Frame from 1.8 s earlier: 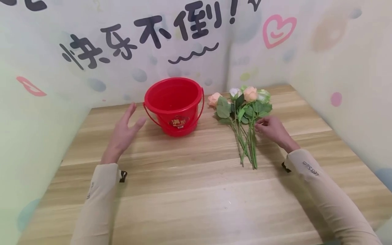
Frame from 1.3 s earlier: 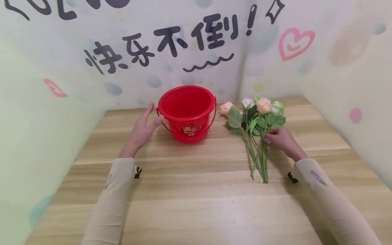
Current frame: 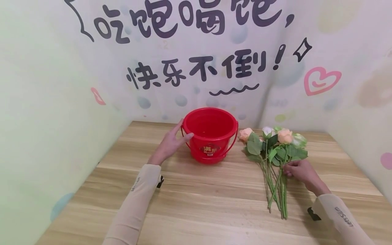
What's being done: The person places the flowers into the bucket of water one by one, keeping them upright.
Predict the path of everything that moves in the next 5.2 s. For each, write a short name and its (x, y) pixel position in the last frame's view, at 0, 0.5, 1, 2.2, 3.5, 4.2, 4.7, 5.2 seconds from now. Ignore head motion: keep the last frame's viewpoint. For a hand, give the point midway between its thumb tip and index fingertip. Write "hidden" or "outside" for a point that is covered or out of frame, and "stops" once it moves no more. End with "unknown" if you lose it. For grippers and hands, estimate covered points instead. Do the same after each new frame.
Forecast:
peach rose with leafy stem: (284, 163) (284, 164) (284, 164) (285, 162) (287, 151) (284, 138) (279, 130) (272, 123)
right hand: (283, 168) (282, 169) (282, 169) (283, 165) (285, 153) (280, 141) (274, 132) (267, 126)

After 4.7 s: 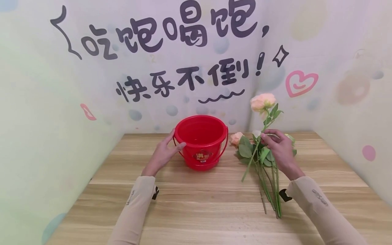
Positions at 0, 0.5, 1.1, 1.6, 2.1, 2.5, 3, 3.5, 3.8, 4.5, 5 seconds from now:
peach rose with leafy stem: (263, 131) (256, 125) (249, 119) (246, 113) (244, 111) (243, 109) (241, 111) (235, 114) (231, 115) (227, 118) (226, 118)
right hand: (260, 134) (253, 128) (248, 119) (245, 113) (244, 110) (244, 106) (240, 109) (233, 114) (229, 117) (223, 122) (222, 123)

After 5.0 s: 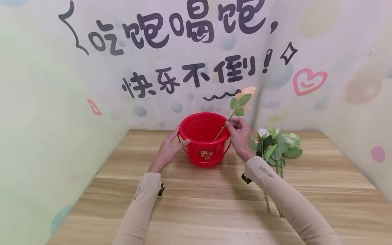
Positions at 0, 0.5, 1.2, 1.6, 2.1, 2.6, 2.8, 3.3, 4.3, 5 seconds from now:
right hand: (227, 121) (228, 123) (236, 125) (253, 126) (271, 134) (270, 145) (268, 149) (265, 156) (262, 161) (259, 160)

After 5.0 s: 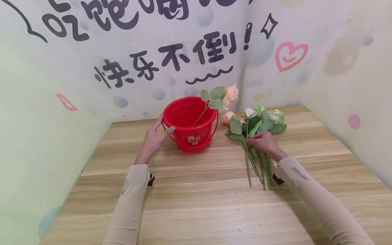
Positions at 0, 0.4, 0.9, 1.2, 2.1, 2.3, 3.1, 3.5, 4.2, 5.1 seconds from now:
white rose with leafy stem: (246, 141) (245, 141) (245, 141) (245, 139) (252, 129) (254, 126) (251, 116) (247, 111) (240, 102) (234, 93)
right hand: (246, 142) (245, 142) (244, 142) (245, 142) (250, 130) (252, 127) (249, 117) (245, 112) (238, 103) (233, 93)

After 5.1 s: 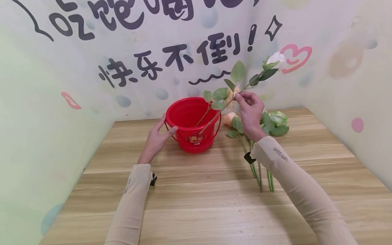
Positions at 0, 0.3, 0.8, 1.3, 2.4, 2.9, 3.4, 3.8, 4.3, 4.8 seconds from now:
white rose with leafy stem: (238, 94) (238, 93) (238, 92) (233, 97) (222, 101) (221, 102) (218, 105) (219, 109) stops
right hand: (237, 94) (237, 92) (238, 91) (231, 97) (221, 103) (219, 104) (216, 107) (218, 111) (220, 108) (215, 111)

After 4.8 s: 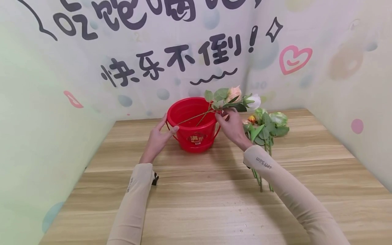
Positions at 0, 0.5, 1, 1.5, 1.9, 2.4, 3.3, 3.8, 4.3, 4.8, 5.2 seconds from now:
right hand: (216, 111) (220, 114) (219, 114) (218, 108) (215, 108) (215, 111) (219, 113) (226, 115) (238, 116) (252, 121) (262, 130)

